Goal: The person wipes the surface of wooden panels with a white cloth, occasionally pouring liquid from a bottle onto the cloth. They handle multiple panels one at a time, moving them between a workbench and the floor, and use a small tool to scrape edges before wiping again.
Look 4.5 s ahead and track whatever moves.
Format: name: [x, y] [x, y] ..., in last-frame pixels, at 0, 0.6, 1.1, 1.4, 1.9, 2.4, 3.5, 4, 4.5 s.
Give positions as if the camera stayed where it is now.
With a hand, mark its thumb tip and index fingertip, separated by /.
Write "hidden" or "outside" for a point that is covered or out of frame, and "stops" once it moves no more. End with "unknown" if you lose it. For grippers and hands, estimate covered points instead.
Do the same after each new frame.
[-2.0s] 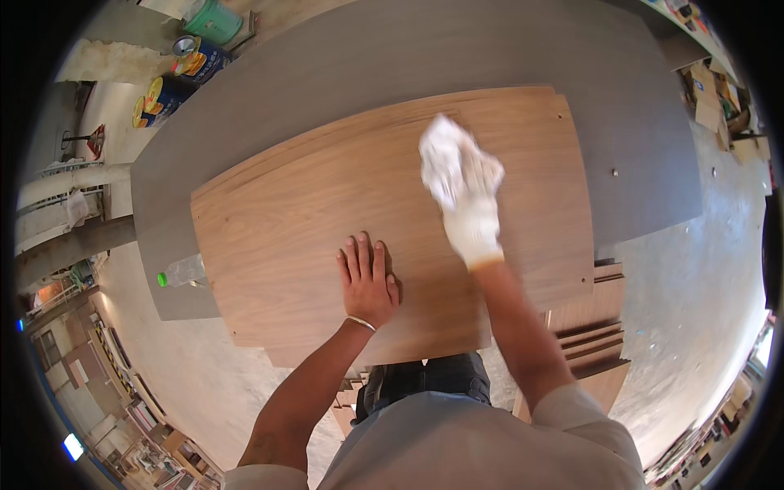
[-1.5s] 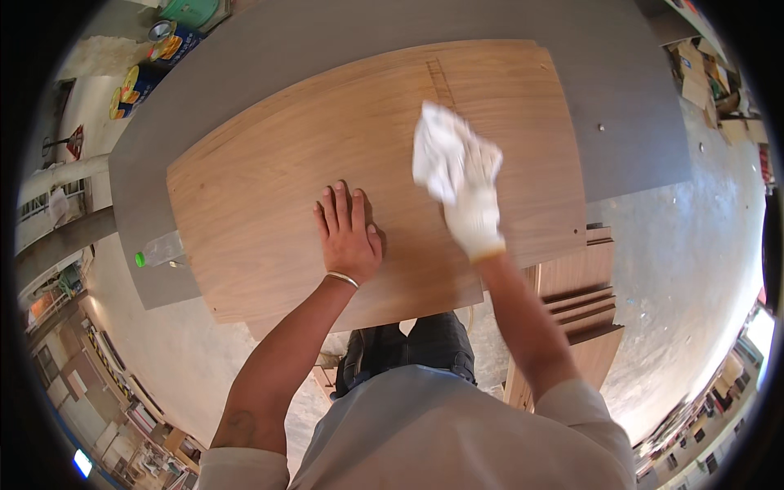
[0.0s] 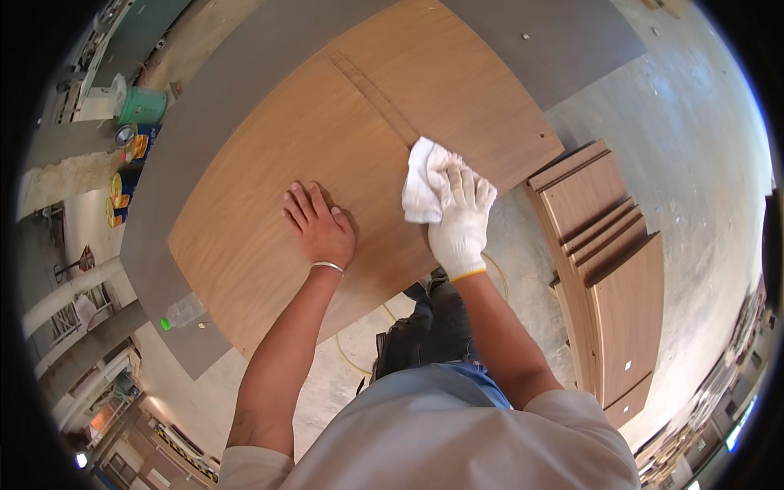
white cloth: [436, 179] [451, 177] [272, 131] [323, 60] [319, 67] [226, 193] [256, 148] [321, 60] [206, 203]
brown wooden panel: [312, 202] [313, 210] [316, 216] [310, 219] [294, 226] [291, 236] [303, 219] [289, 231] [304, 223]
left hand: [331, 209]/[309, 184] [374, 230]/[344, 202] [293, 232]/[267, 217] [295, 230]/[269, 218] [301, 226]/[273, 212] [306, 219]/[280, 206] [299, 221]/[272, 206] [300, 209]/[272, 197] [320, 190]/[300, 177]
right hand: [439, 210]/[436, 182] [454, 197]/[448, 166] [274, 135]/[270, 120] [308, 86]/[299, 74] [331, 91]/[318, 70] [236, 197]/[218, 196] [269, 146]/[255, 135] [331, 81]/[334, 60] [227, 224]/[212, 207]

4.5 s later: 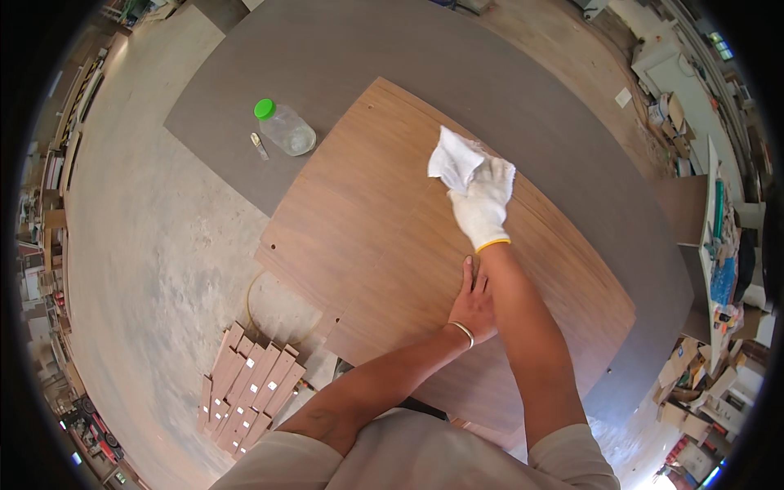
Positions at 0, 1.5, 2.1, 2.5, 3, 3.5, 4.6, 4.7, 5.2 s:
white cloth: [463, 162] [417, 200] [343, 321] [341, 313] [327, 340] [332, 305] [515, 333] [553, 395] [471, 366]
brown wooden panel: [459, 288] [480, 309] [468, 303] [462, 302] [470, 307] [472, 297] [472, 298] [470, 291] [465, 289]
left hand: [502, 308]/[504, 277] [492, 320]/[501, 291] [461, 362]/[466, 331] [462, 364]/[468, 331] [460, 353]/[464, 327] [443, 349]/[455, 328] [431, 345]/[447, 320] [420, 319]/[435, 291] [403, 274]/[420, 246]
right hand: [442, 196]/[457, 169] [412, 236]/[400, 212] [362, 322]/[339, 306] [352, 314]/[331, 298] [340, 348]/[319, 333] [344, 298]/[331, 290] [489, 369]/[505, 346] [526, 408]/[543, 388] [459, 375]/[475, 363]

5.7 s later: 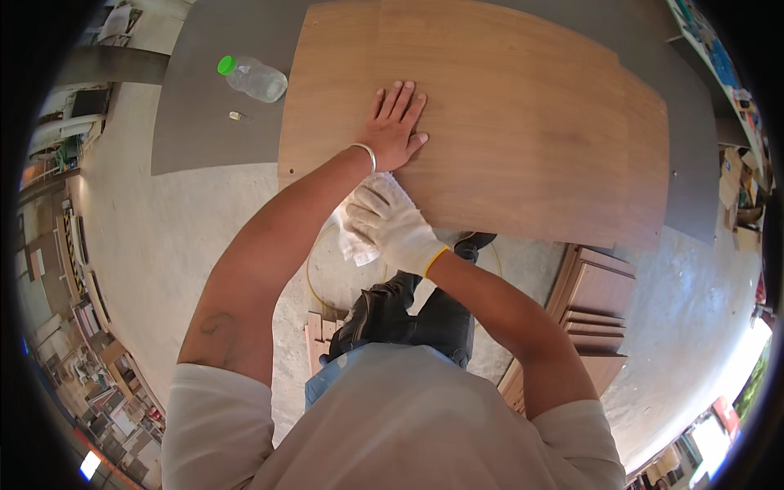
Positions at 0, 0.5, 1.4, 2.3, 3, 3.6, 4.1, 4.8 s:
white cloth: [365, 220] [365, 221] [532, 200] [496, 200] [606, 170] [606, 133] [568, 234] [496, 351]
brown wooden panel: [496, 122] [509, 127] [515, 133] [520, 129] [515, 122] [510, 117] [512, 118] [509, 145]
left hand: [422, 132]/[420, 95] [421, 132]/[419, 93] [458, 134]/[463, 100] [458, 138]/[466, 101] unknown
right hand: [375, 237]/[360, 221] [377, 239]/[364, 226] [511, 206]/[537, 192] [486, 206]/[506, 187] [598, 179]/[614, 162] [599, 141]/[606, 126] [550, 247]/[569, 226] [488, 353]/[491, 346]

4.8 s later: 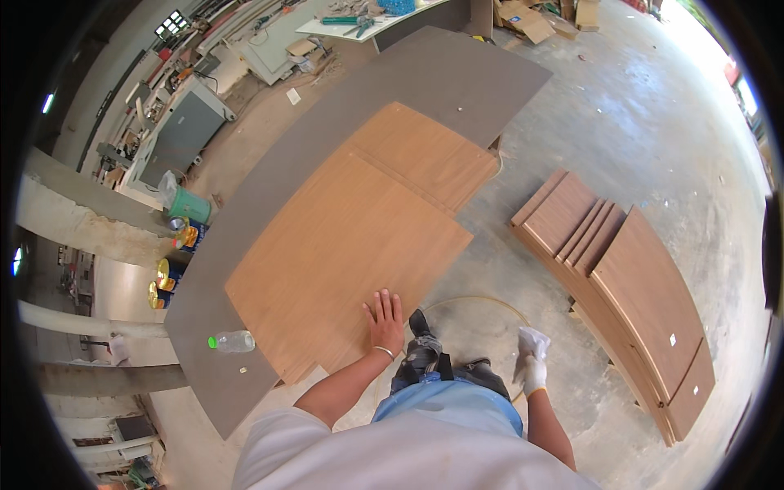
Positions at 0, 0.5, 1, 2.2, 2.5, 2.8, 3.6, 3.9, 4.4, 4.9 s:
white cloth: [532, 348] [538, 395] [533, 408] [497, 451] [533, 443] [572, 480] outside outside [617, 489] outside
brown wooden panel: [355, 257] [374, 299] [384, 285] [711, 386] [714, 402] [715, 413] [703, 398] [697, 394] [698, 391] [705, 391]
left hand: [397, 317]/[394, 295] [385, 335]/[375, 311] [305, 278]/[297, 270] [702, 335]/[704, 328] [716, 359]/[718, 356] [723, 374]/[723, 372] [708, 353]/[708, 348] [671, 363]/[675, 345] [669, 361]/[668, 343] [672, 375]/[670, 356]
right hand: [526, 356]/[527, 349] [538, 396]/[539, 391] [532, 405]/[527, 404] [502, 446]/[500, 444] [536, 447]/[533, 445] [572, 480]/[568, 476] outside outside outside outside

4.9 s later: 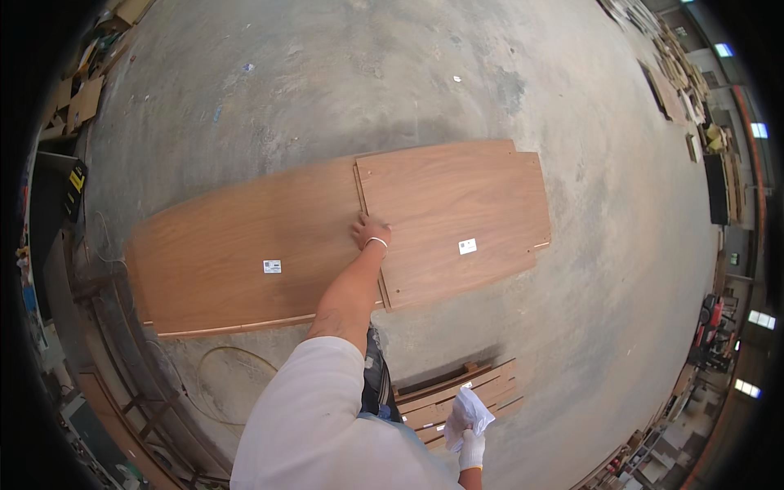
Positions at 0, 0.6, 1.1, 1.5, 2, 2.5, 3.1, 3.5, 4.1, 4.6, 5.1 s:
white cloth: [468, 414] [391, 391] [271, 384] [178, 406] [129, 403] [123, 431] [99, 412] [109, 415] [130, 425] [114, 421] [111, 434]
brown wooden panel: [447, 220] [391, 214] [391, 214] [391, 214] hidden hidden hidden hidden hidden hidden hidden
brown wooden panel: [122, 439] [122, 439] [122, 439] [143, 466] [144, 464] [143, 465] [145, 471] [127, 475] [145, 447] [134, 461] [144, 464]
left hand: [388, 226]/[355, 213] [266, 363]/[266, 357] [190, 435]/[182, 434] [165, 457]/[157, 458] [178, 457]/[169, 458] [186, 463]/[175, 461] outside/[144, 489] unknown
right hand: [468, 425]/[470, 422] [403, 391]/[401, 379] [276, 367]/[275, 357] [185, 394]/[185, 380] [144, 399]/[144, 387] [130, 425]/[128, 428] [99, 396]/[102, 391] [107, 397]/[114, 390] [129, 418]/[135, 406] [113, 411]/[119, 398] [105, 413]/[110, 405]

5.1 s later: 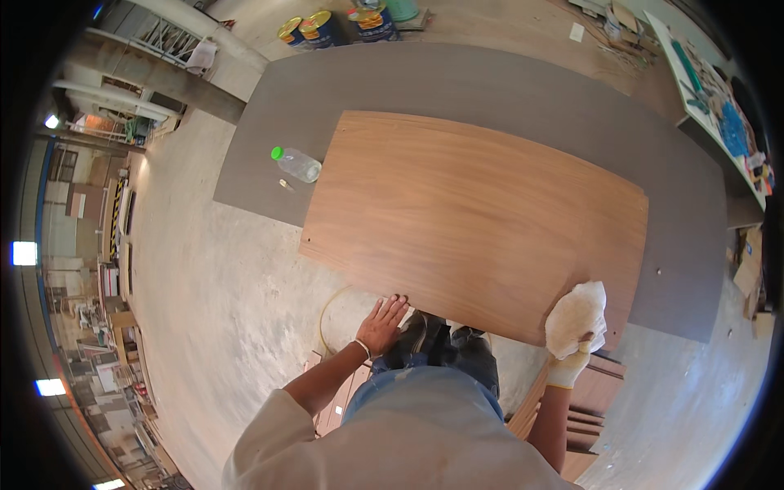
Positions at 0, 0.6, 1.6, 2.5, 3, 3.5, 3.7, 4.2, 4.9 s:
white cloth: [576, 317] [533, 299] [528, 275] [465, 198] stops
brown wooden panel: [472, 227] [452, 213] [446, 211] [451, 231] [460, 239] [460, 239] [460, 239] [460, 239] [475, 245]
small scraper blade: [285, 185] [285, 185] [285, 185] [283, 188] [280, 193] [281, 200] [257, 207] [442, 339] [555, 341]
left hand: [401, 329]/[407, 303] [390, 229]/[390, 203] [357, 320]/[375, 306] [295, 189]/[288, 197] [285, 204]/[283, 211] [283, 207]/[283, 218] [275, 216]/[279, 222] [387, 279]/[388, 277] [388, 209]/[396, 189]
right hand: [594, 334]/[585, 315] [554, 315]/[545, 304] [554, 290]/[548, 283] [521, 329]/[524, 318] [443, 379]/[447, 368] [449, 383]/[453, 372] [424, 364]/[428, 350] [444, 342]/[445, 337] [553, 345]/[555, 342]

